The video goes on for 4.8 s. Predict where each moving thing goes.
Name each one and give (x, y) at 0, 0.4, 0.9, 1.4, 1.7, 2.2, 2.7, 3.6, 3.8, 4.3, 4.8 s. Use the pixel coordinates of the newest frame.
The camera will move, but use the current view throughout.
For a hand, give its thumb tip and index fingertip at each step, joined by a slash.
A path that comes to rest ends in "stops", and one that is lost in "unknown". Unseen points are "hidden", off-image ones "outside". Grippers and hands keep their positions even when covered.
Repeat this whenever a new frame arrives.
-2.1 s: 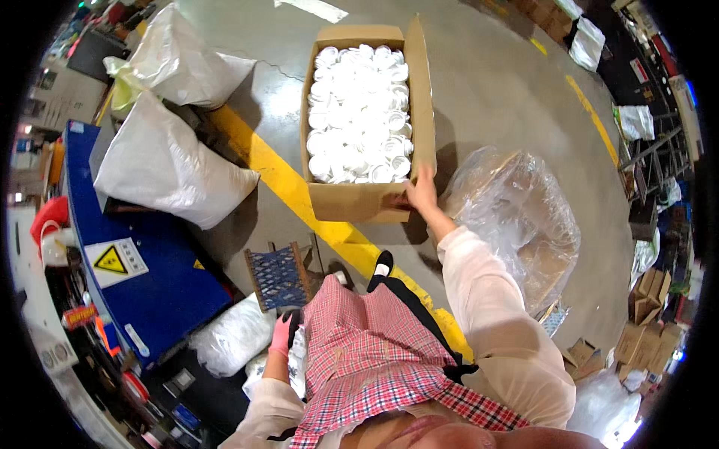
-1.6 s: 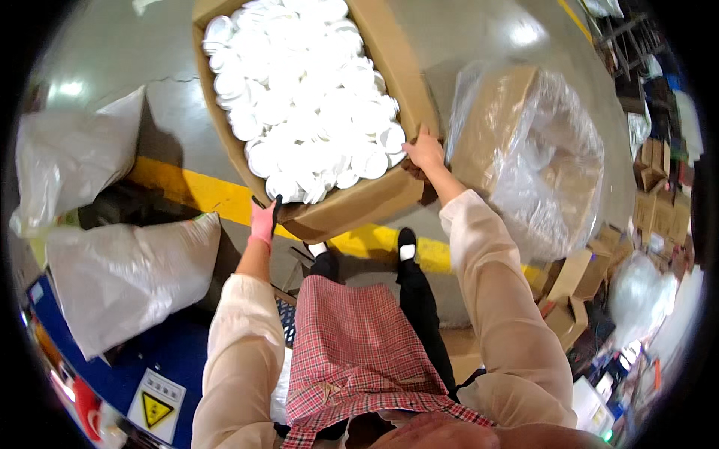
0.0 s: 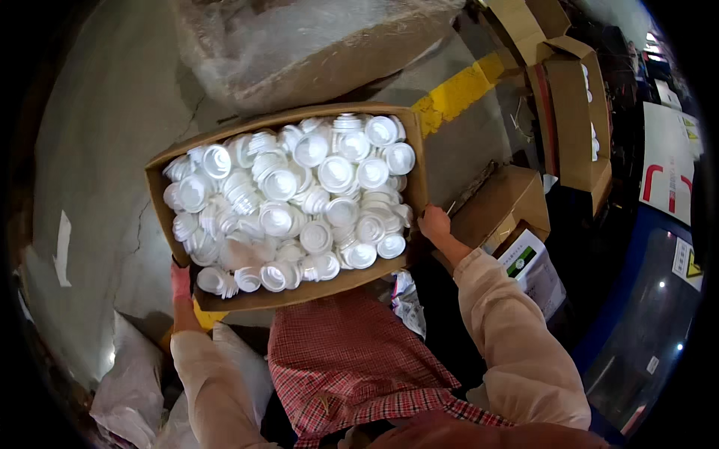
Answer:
cardboard box full of white lids: (288, 207) (352, 167) (445, 153) (445, 153) (445, 153) (445, 153) (445, 153) (446, 139) (442, 133) (436, 128) (436, 128)
folding stool with blue woven seat: hidden hidden hidden (320, 323) (288, 329) (295, 266) hidden hidden hidden hidden hidden
left hand: (189, 260)/(177, 250) (269, 260)/(249, 248) (377, 252)/(362, 233) (339, 382)/(328, 380) (290, 377)/(281, 376) (298, 307)/(290, 305) (344, 104)/(342, 74) (412, 310)/(442, 297) (428, 401)/(445, 390) (459, 235)/(468, 214) (390, 163)/(401, 148)
right hand: (418, 216)/(430, 206) (475, 150)/(479, 146) (503, 146)/(512, 133) (336, 289)/(337, 285) (274, 338)/(274, 336) (319, 295)/(312, 294) (377, 251)/(380, 253) (396, 217)/(396, 215) (397, 221)/(397, 220) (498, 262)/(501, 258) (424, 252)/(441, 259)

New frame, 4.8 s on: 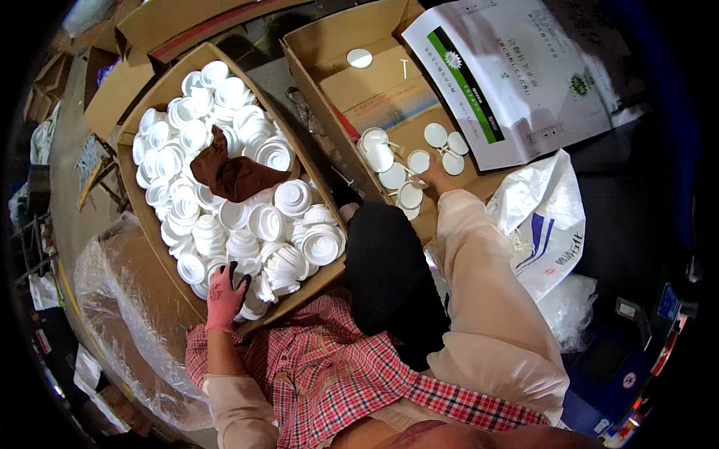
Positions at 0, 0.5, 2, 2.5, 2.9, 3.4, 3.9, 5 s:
bunch of white lids on sprues: (376, 149) (376, 149) (376, 155) (342, 103) (249, 240) (249, 240) (249, 240) hidden
white lid with sprue: hidden hidden hidden hidden (383, 140) (361, 120) (214, 274) hidden
cluster of white lids on a sprue: hidden hidden hidden hidden (402, 155) (402, 155) (402, 155) (287, 155)
left hand: (245, 281)/(234, 263) (249, 285)/(234, 266) (235, 275)/(223, 257) (211, 273)/(199, 255) (202, 271)/(193, 256) (221, 268)/(210, 252) (183, 278)/(171, 261) (181, 273)/(178, 251)
right hand: (410, 179)/(429, 152) (415, 184)/(421, 172) (375, 169)/(381, 148) (365, 111)/(371, 68) (376, 179)/(370, 170) (369, 129)/(370, 125) (398, 194)/(391, 178) (320, 166)/(312, 108)

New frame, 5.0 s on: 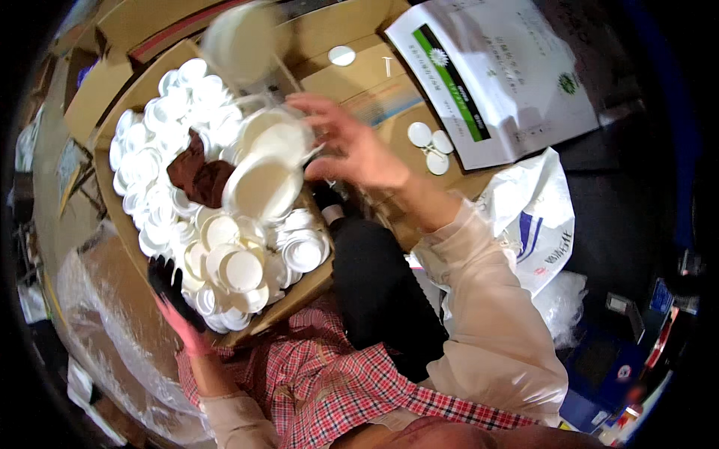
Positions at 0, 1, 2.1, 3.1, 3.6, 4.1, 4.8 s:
white plastic lid: (342, 55) (342, 55) (342, 55) (344, 57) (354, 64) (264, 152) hidden
cluster of three white lids on a sprue: (433, 146) (417, 166) (397, 153) hidden hidden hidden hidden
left hand: (161, 286)/(157, 263) (183, 289)/(176, 280) (174, 282)/(170, 266) (181, 284)/(165, 268) (187, 283)/(174, 266) (218, 310)/(194, 289) (203, 274)/(187, 257)
right hand: (304, 173)/(296, 109) (423, 163)/(430, 145) (384, 157)/(402, 145) (342, 72)/(357, 54) (345, 71)/(351, 60) (286, 172)/(267, 131) (202, 244)/(201, 247)

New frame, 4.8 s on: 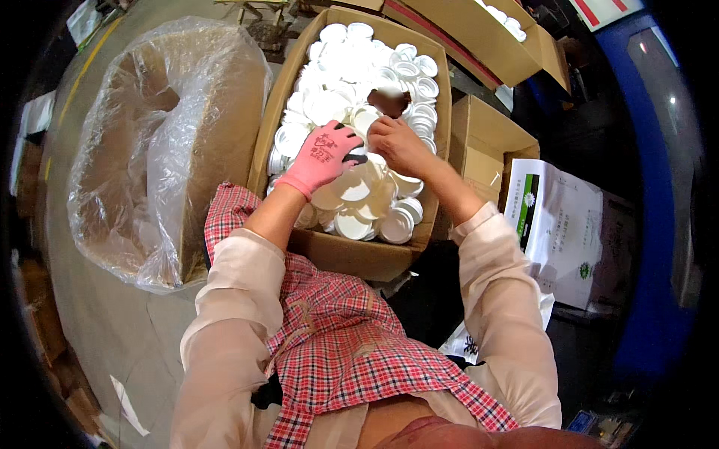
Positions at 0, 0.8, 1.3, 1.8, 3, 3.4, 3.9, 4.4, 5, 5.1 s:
white plastic sprue: hidden hidden (408, 132) (525, 225) hidden hidden hidden hidden hidden hidden
white plastic sprue: hidden hidden hidden hidden (352, 189) (406, 170) (414, 163) (469, 183) (416, 159) (425, 156)
left hand: (350, 165)/(356, 145) (366, 198)/(372, 148) (364, 143)/(366, 112) (352, 173)/(352, 151) (313, 210)/(310, 186) (360, 218)/(368, 158) (370, 205)/(382, 166) (361, 229)/(373, 204) (358, 184)/(359, 146) (366, 187)/(375, 138)
right hand: (378, 151)/(374, 152) (379, 174)/(383, 175) (419, 139)/(412, 135) (531, 229)/(532, 221) (359, 198)/(356, 196) (396, 174)/(397, 178) (412, 165)/(404, 164) (472, 166)/(468, 164) (413, 164)/(418, 164) (419, 160)/(423, 159)

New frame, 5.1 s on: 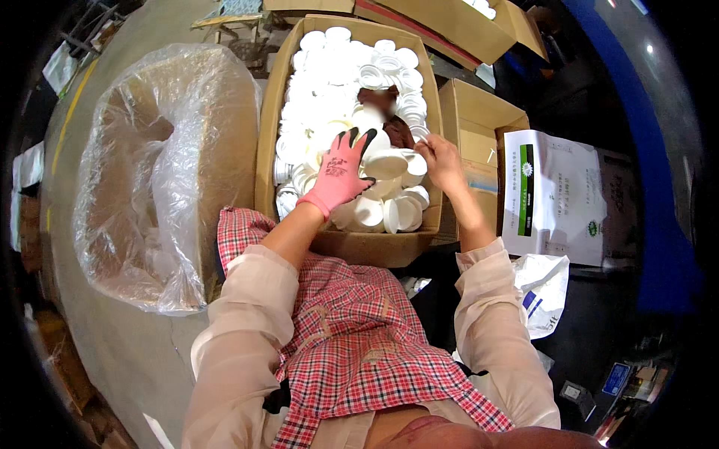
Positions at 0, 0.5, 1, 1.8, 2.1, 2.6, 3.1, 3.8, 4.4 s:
white plastic bag with blue print: (539, 294) (539, 294) (539, 294) (525, 300) (537, 295) stops
white plastic sprue: (422, 143) (405, 140) hidden hidden hidden hidden hidden hidden hidden
white plastic sprue: hidden hidden hidden hidden hidden (351, 167) (386, 130) (377, 147) (366, 167)
left hand: (372, 181)/(373, 133) (377, 183)/(380, 157) (384, 193)/(387, 169) (361, 183)/(363, 164) (309, 166)/(311, 157) (337, 197)/(324, 170) (349, 161)/(344, 140) (325, 190)/(319, 161) (348, 178)/(346, 131)
right hand: (418, 148)/(421, 146) (409, 125)/(400, 136) (416, 122)/(397, 136) (562, 276)/(569, 274) (422, 196)/(419, 182) (355, 172)/(358, 167) (380, 133)/(380, 135) (362, 160)/(362, 159) (372, 169)/(371, 161)

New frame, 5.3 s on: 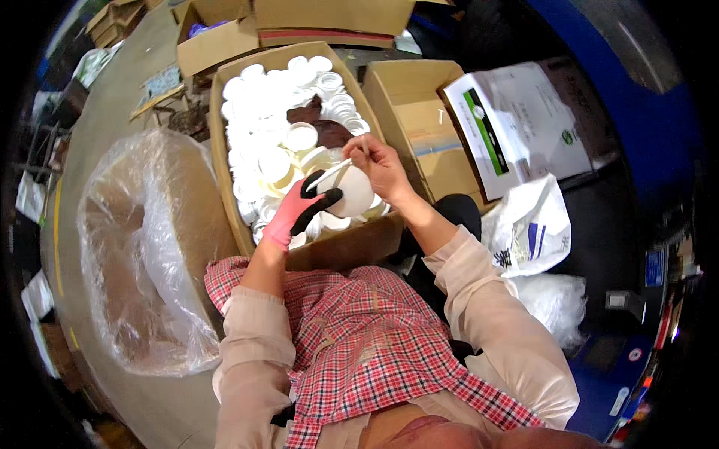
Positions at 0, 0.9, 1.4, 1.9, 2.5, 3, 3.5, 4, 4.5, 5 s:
brown cloth: (319, 125) (319, 125) (319, 125) (319, 125) (319, 125) (319, 125) (319, 125) (319, 125) (321, 118) (301, 160)
white plastic sprue: (334, 171) (485, 153) hidden hidden hidden hidden hidden hidden hidden hidden
white plastic sprue: hidden hidden hidden hidden hidden (295, 154) (531, 164) hidden hidden hidden
white plastic lid: hidden hidden hidden (252, 130) (269, 171) (316, 185) (302, 201) (252, 168) (265, 162) (279, 172)
left hand: (337, 195)/(335, 176) (339, 235)/(342, 219) (326, 222)/(316, 203) (263, 174)/(238, 161) (263, 177)/(259, 157) (325, 187)/(319, 151) (288, 189)/(309, 163) (225, 159)/(247, 146) (250, 154)/(250, 140) (257, 149)/(285, 138)
right hand: (349, 152)/(345, 154) (483, 155)/(473, 155) (385, 150)/(383, 135) (273, 128)/(274, 125) (315, 174)/(319, 169) (309, 160)/(299, 144) (524, 177)/(522, 172) (348, 143)/(337, 126) (320, 108)/(316, 105) (317, 184)/(291, 159)

